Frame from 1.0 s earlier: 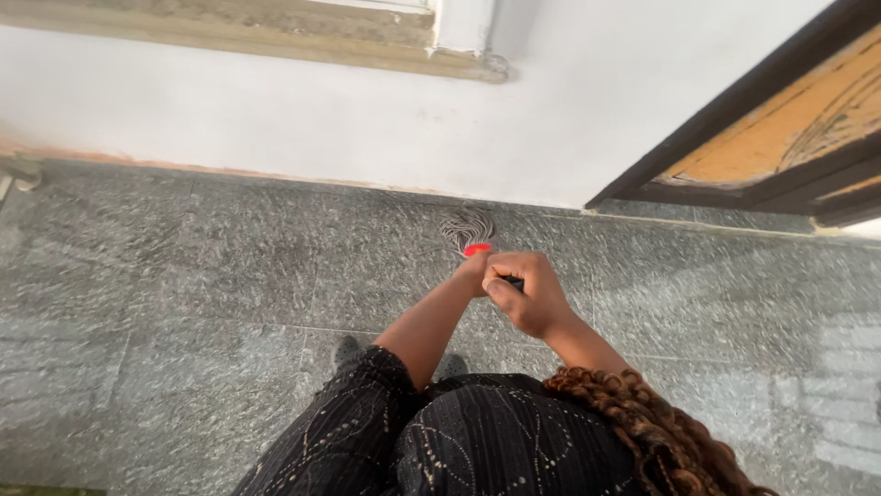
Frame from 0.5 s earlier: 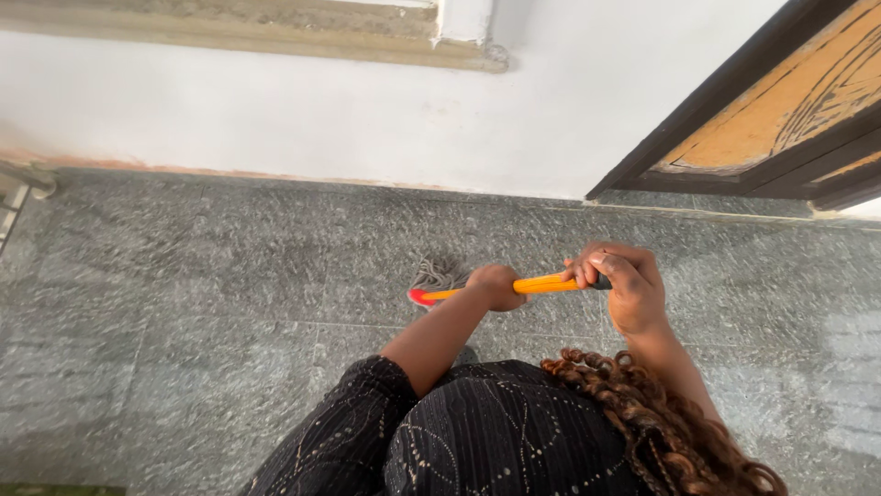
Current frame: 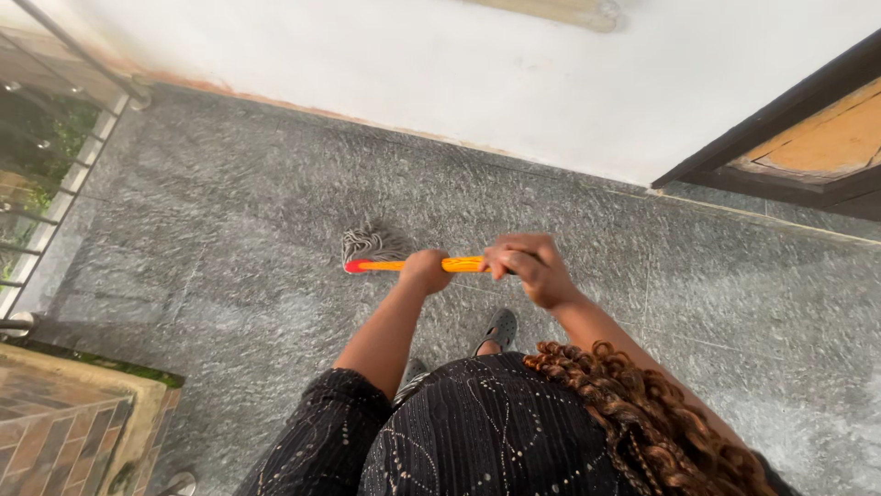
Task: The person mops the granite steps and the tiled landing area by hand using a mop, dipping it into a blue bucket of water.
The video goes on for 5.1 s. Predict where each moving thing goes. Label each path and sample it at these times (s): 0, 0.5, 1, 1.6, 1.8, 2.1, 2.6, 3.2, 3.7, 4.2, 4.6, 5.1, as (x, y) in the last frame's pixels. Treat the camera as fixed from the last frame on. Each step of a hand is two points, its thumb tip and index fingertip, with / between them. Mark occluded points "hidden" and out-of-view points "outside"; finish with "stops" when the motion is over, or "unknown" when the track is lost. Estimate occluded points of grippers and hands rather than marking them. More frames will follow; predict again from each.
string mop with orange handle: (406, 266) (379, 289) (466, 292) (699, 387) (743, 412) (730, 371) (670, 253) (655, 199) (795, 210) outside outside outside
left hand: (454, 270)/(447, 267) (420, 294)/(417, 286) (504, 292)/(493, 293) (713, 413)/(712, 400) (726, 423)/(724, 408) (710, 387)/(701, 370) (654, 282)/(646, 274) (640, 230)/(634, 228) (758, 250)/(750, 240) (870, 317)/(865, 308) outside/(877, 305) outside/(880, 285)
right hand: (509, 248)/(505, 274) (441, 322)/(447, 334) (574, 346)/(576, 357) (819, 425)/(811, 440) (862, 442)/(845, 456) (856, 428)/(836, 435) (789, 308)/(777, 310) (787, 233)/(787, 243) outside outside outside outside

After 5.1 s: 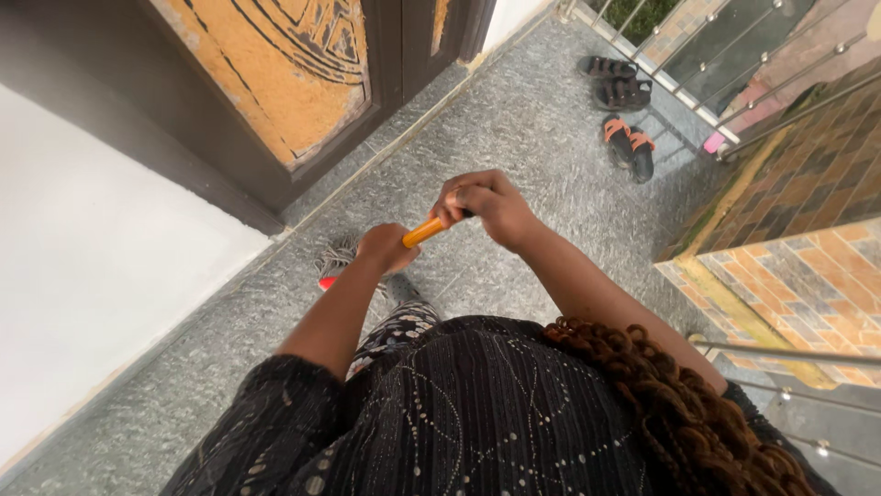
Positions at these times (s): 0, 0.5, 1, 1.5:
string mop with orange handle: (383, 252) (355, 197) (374, 193) (472, 111)
left hand: (419, 253)/(409, 250) (392, 205)/(386, 206) (399, 190)/(391, 190) (488, 124)/(484, 120)
right hand: (457, 193)/(461, 214) (401, 103)/(417, 125) (415, 98)/(427, 118) (564, 42)/(557, 54)

